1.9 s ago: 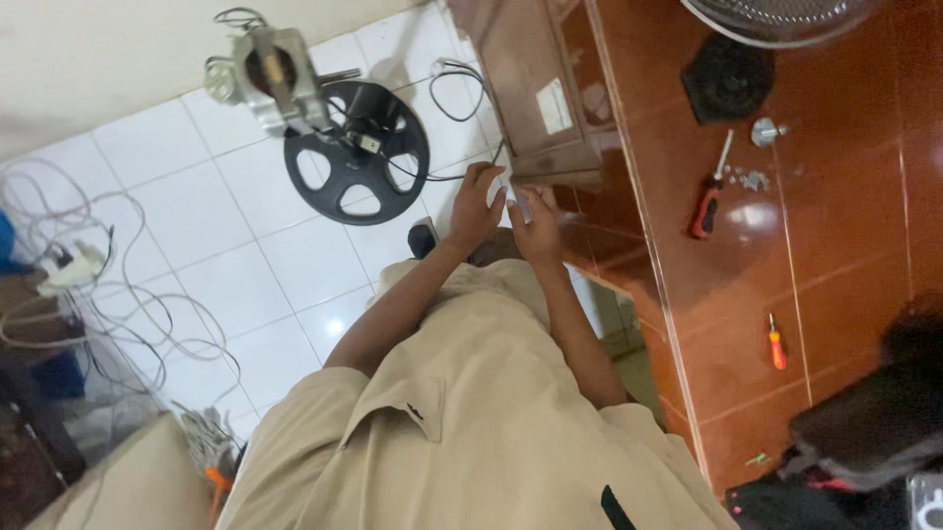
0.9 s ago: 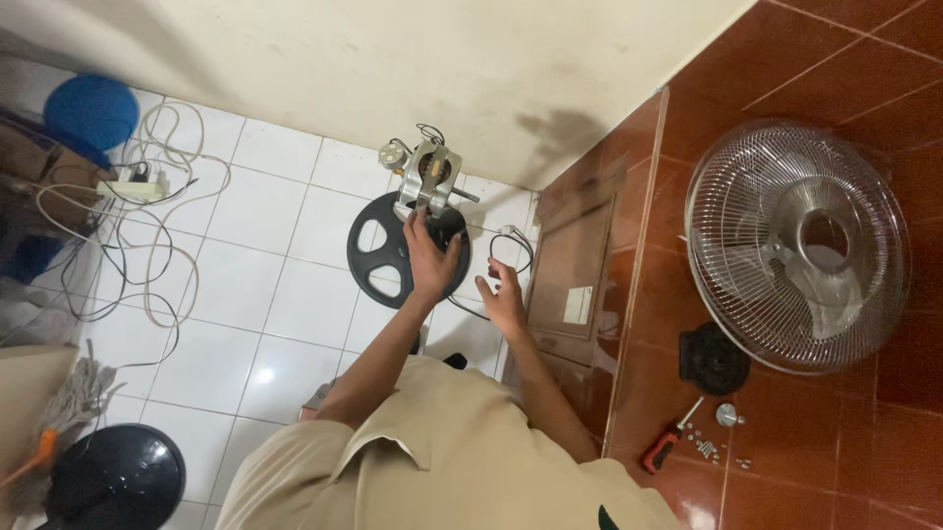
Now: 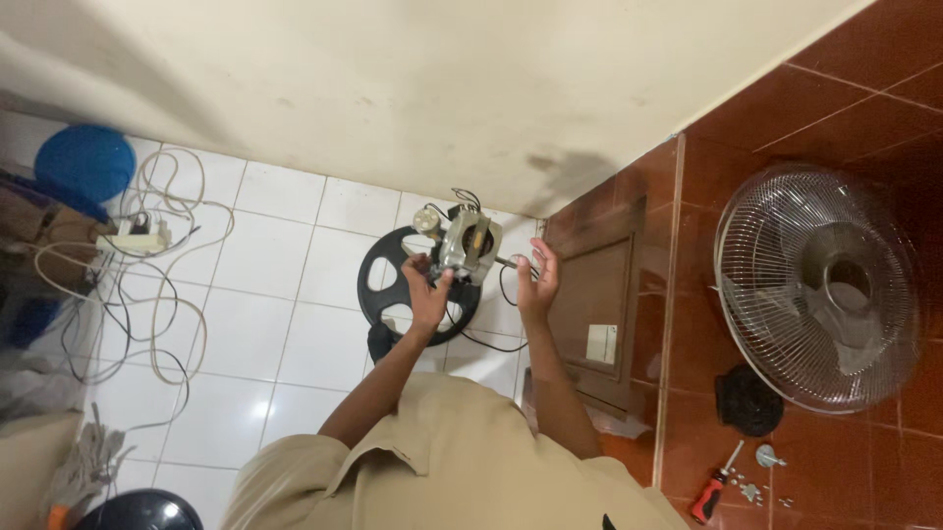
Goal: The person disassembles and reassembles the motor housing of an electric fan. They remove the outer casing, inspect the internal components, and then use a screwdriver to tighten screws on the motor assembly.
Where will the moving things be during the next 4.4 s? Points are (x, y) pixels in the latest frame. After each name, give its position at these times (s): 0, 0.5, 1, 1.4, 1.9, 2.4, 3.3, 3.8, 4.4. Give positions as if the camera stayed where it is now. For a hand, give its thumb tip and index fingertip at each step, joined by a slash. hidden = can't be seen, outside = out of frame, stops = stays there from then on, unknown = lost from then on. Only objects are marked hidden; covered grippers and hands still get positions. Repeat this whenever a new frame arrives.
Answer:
silver metal fan motor: (469, 244) (514, 285) (529, 291) (532, 282) (526, 278) (518, 278) (511, 283) (507, 288) (500, 282)
left hand: (450, 272)/(423, 256) (473, 272)/(452, 245) (482, 268)/(462, 248) (480, 260)/(463, 242) (474, 253)/(459, 241) (472, 256)/(450, 244) (475, 257)/(455, 242) (475, 261)/(461, 245) (473, 265)/(457, 247)
right hand: (522, 260)/(536, 243) (554, 289)/(546, 277) (551, 297)/(533, 279) (548, 295)/(522, 275) (543, 290)/(515, 274) (537, 284)/(510, 271) (538, 283)/(511, 269) (540, 283)/(515, 270) (538, 286)/(515, 276)

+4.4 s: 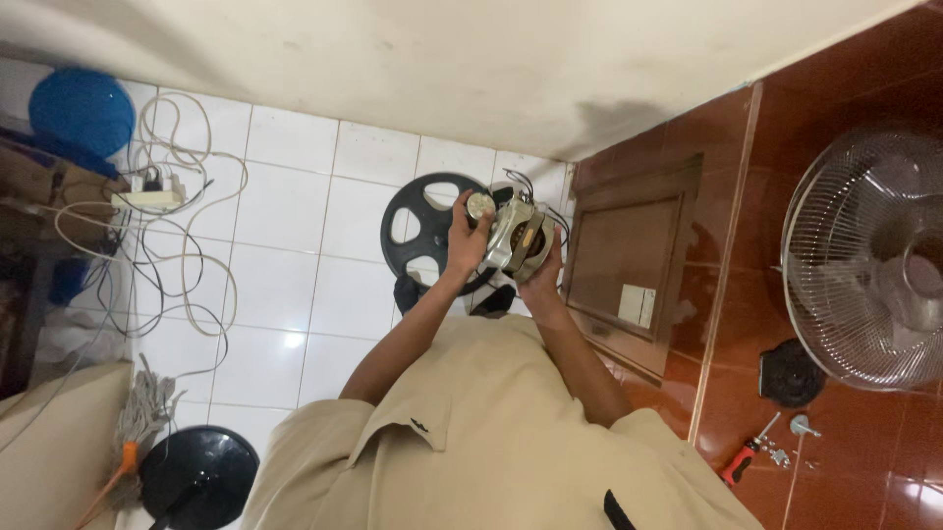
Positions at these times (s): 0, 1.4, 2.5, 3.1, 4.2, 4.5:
left hand: (489, 211)/(470, 191) (518, 290)/(490, 220) (499, 253)/(485, 240) (477, 229)/(499, 222) (494, 212)/(494, 220) (481, 219)/(500, 210)
right hand: (558, 230)/(534, 220) (577, 240)/(562, 243) (559, 251)/(574, 233) (545, 243)/(546, 221) (544, 246)/(547, 227) (569, 237)/(529, 225)

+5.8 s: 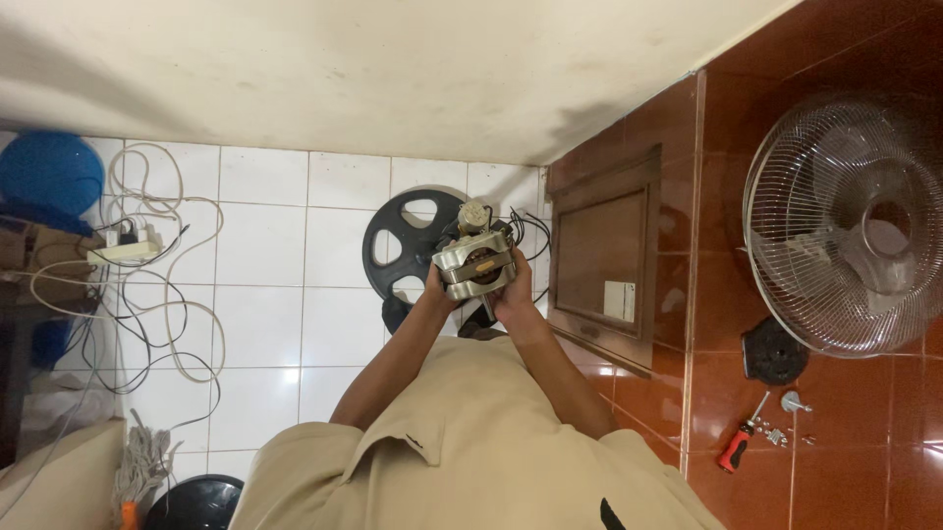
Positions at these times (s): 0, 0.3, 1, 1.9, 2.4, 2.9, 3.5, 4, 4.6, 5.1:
silver metal fan motor: (476, 264) (474, 264) (473, 265) (472, 264) (469, 270) (534, 219) (537, 326) (556, 361) (582, 391) (590, 457)
black plastic switch housing: hidden hidden hidden hidden hidden (476, 299) (464, 272) (479, 300) (522, 378) (547, 408)
left hand: (446, 242)/(472, 237) (440, 246)/(465, 237) (439, 247)/(466, 238) (433, 251)/(453, 239) (432, 256)/(451, 244) (476, 213)/(466, 216) (501, 286)/(493, 279) (524, 317)/(515, 307) (552, 344)/(540, 329) (579, 391)/(573, 362)
right hand: (515, 246)/(488, 243) (512, 246)/(483, 244) (512, 247)/(484, 243) (512, 248)/(483, 246) (507, 252)/(479, 250) (566, 236)/(520, 223) (588, 329)/(550, 304) (604, 373)/(571, 340) (618, 405)/(583, 368) (624, 489)/(597, 439)

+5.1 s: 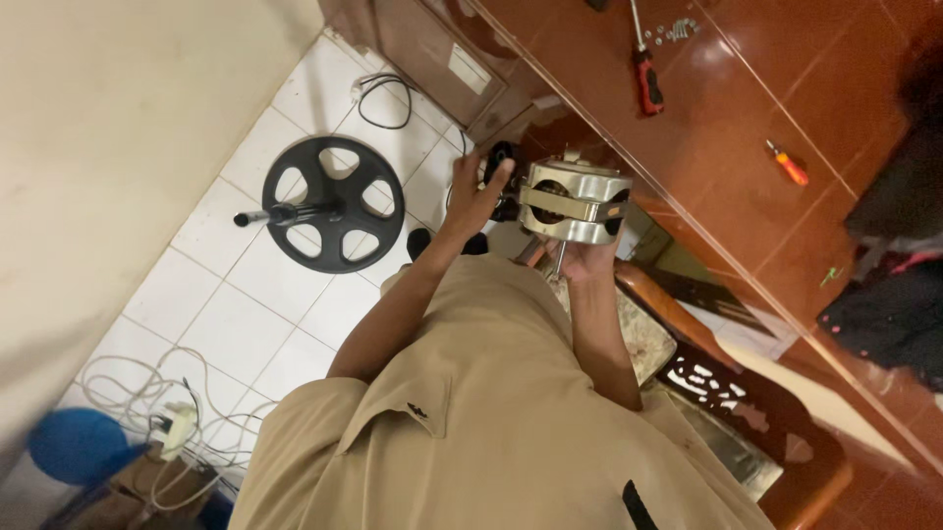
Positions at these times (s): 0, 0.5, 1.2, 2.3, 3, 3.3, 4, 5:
silver metal fan motor: (572, 202) (576, 244) (440, 133) (424, 186) (452, 192) (487, 191) (443, 254) (348, 39)
black plastic switch housing: (501, 203) (503, 206) hidden (384, 154) (397, 141) (413, 161) (384, 189) (228, 73)
left hand: (507, 162)/(488, 141) (560, 289)/(573, 196) (438, 180)/(379, 105) (384, 183)/(399, 135) (413, 176)/(442, 152) (467, 179)/(467, 151) (420, 248)/(415, 212) (312, 55)/(295, 10)
right hand: (620, 196)/(566, 181) (623, 231)/(579, 210) (487, 175)/(490, 176) (442, 106)/(449, 144) (463, 96)/(468, 131) (466, 93)/(467, 125) (410, 165)/(419, 189) (365, 101)/(366, 99)

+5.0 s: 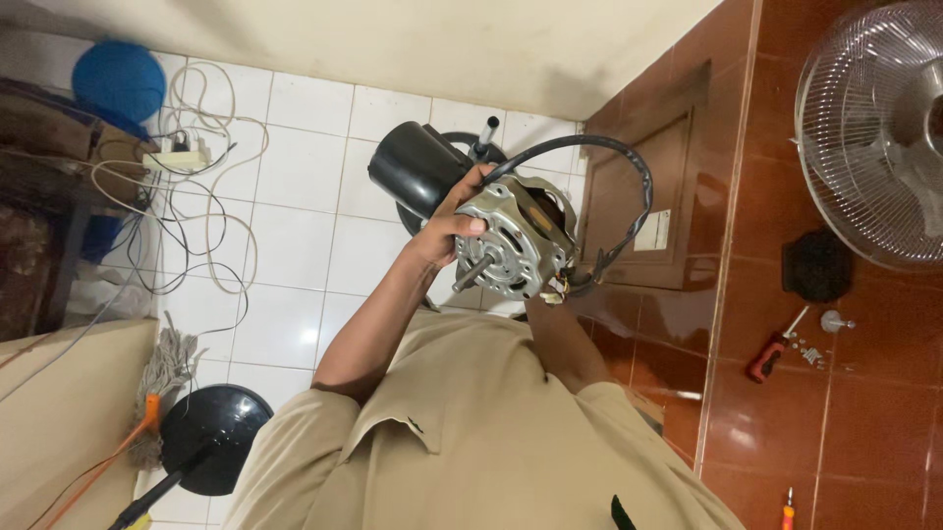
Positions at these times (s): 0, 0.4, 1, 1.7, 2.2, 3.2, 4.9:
silver metal fan motor: (513, 236) (567, 213) (535, 207) (561, 237) (576, 266) (617, 265) (878, 487)
black plastic switch housing: (417, 168) (443, 177) (544, 213) (633, 245) (628, 303) hidden (730, 404)
black power cord with white plug: hidden hidden (607, 251) (464, 273) (477, 262) (499, 243) (913, 407)
left hand: (478, 225)/(504, 178) (531, 212)/(546, 140) (513, 192)/(513, 162) (550, 205)/(558, 197) (583, 237)/(579, 220) (511, 261)/(521, 269) (846, 337)/(853, 332)
right hand: (485, 225)/(488, 222) (499, 208)/(503, 212) (606, 251)/(603, 276) (660, 291)/(616, 236) (567, 303)/(583, 296) (640, 312)/(642, 276) outside/(893, 494)

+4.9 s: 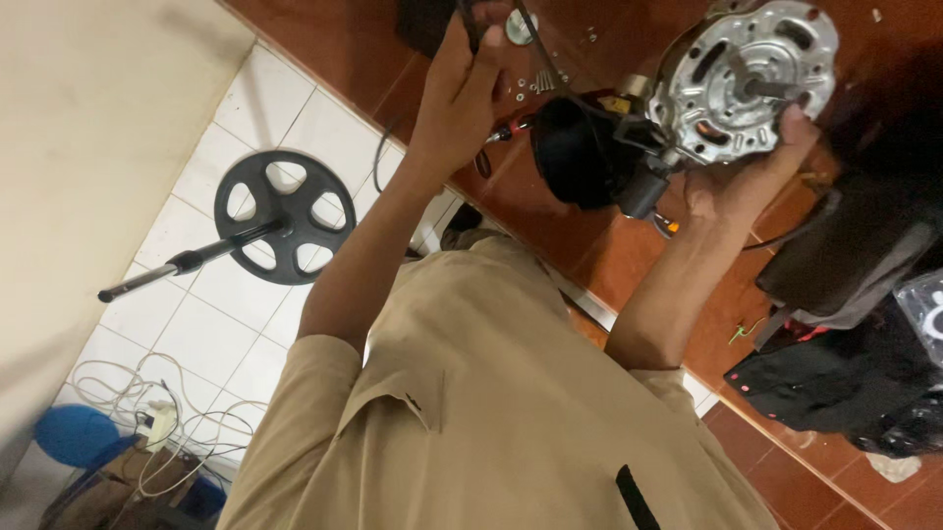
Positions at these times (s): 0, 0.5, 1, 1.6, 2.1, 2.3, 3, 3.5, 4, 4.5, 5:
silver metal fan motor: (744, 85) (726, 49) (695, 25) (675, 27) (667, 17) (676, 13) (667, 17) stops
black plastic switch housing: (582, 152) (629, 181) (646, 184) stops
black power cord with white plug: (383, 150) (421, 25) outside outside outside outside (397, 73) (390, 106) (368, 114) (399, 57) (546, 12)
right hand: (796, 116)/(772, 70) (772, 55)/(730, 35) (741, 28)/(699, 21) (719, 24)/(680, 23) (716, 12)/(662, 25) (723, 12)/(675, 33) (429, 148)/(429, 144) (391, 137)/(408, 140) (433, 80)/(428, 97) (442, 173)/(442, 147) (578, 39)/(574, 30)

